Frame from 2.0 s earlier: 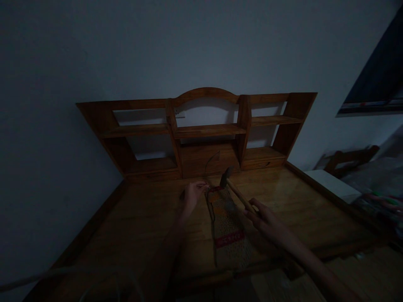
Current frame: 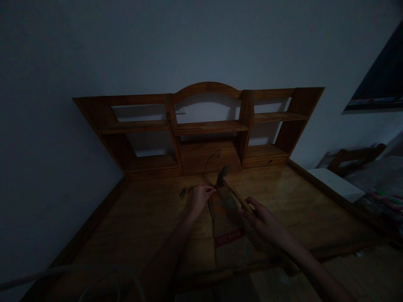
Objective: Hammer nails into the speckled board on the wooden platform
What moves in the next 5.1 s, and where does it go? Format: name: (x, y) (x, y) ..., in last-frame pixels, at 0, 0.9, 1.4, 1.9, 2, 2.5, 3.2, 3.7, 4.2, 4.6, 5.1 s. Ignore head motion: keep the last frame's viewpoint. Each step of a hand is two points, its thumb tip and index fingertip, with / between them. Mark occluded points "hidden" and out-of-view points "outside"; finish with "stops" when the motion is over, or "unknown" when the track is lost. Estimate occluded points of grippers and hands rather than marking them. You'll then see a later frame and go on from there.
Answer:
wooden-handled hammer: (236, 194) (228, 194) (227, 193) (227, 194) (225, 194) (225, 196) (226, 194) (237, 190) (241, 193) (241, 190) (240, 190)
left hand: (215, 190)/(216, 189) (213, 191)/(214, 190) (214, 191)/(215, 190) (214, 191)/(215, 189) (214, 191)/(215, 189) (214, 191)/(215, 190) (215, 191)/(216, 191) (201, 181)/(201, 182) (207, 178)/(204, 180) (214, 184)/(212, 184) (215, 187)/(213, 186)
right hand: (243, 209)/(242, 208) (235, 207)/(232, 205) (234, 209)/(231, 203) (233, 209)/(230, 203) (233, 209)/(230, 204) (235, 213)/(231, 206) (232, 209)/(229, 207) (242, 204)/(240, 200) (245, 207)/(243, 204) (245, 203)/(243, 200) (244, 202)/(242, 199)

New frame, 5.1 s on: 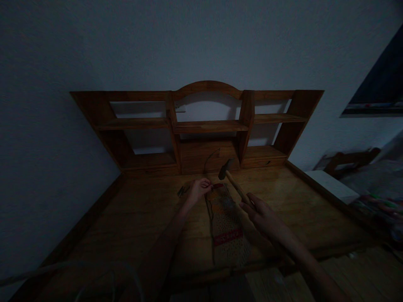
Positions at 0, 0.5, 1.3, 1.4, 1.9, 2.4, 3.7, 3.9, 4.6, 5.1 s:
wooden-handled hammer: (239, 190) (237, 189) (228, 188) (225, 190) stops
right hand: (243, 202)/(240, 199) (242, 202)/(240, 199) (232, 202)/(229, 201) (230, 203)/(227, 200) (230, 204)/(227, 199) (229, 205)/(226, 200) (230, 208)/(228, 204) stops

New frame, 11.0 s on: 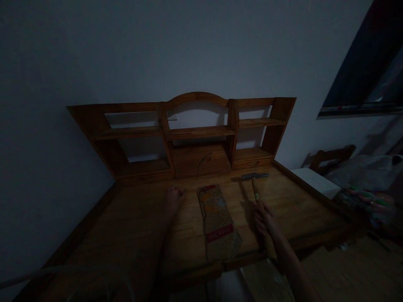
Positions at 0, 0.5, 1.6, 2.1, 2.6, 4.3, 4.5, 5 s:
small metal nail: hidden hidden hidden hidden hidden hidden (189, 181) (204, 188)
left hand: (186, 192)/(184, 195) (191, 190)/(191, 190) (178, 185)/(177, 178) (184, 189)/(181, 183) (186, 190)/(192, 187) (189, 192)/(189, 193) (191, 182)/(191, 181) (204, 188)/(202, 188)

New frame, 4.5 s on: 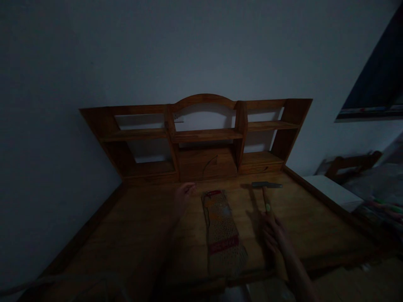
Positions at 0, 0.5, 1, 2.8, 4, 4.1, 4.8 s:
wooden-handled hammer: (268, 206) (268, 206) (268, 207) (238, 199) (220, 203) (219, 201) (219, 205)
small metal nail: (194, 185) (209, 193) (210, 197) (210, 200) stops
left hand: (196, 187)/(196, 186) (209, 194)/(206, 194) (211, 197)/(209, 197) stops
right hand: (264, 216)/(264, 220) (265, 217)/(261, 217) (264, 215)/(262, 218) (242, 215)/(241, 212) (225, 219)/(223, 215) stops

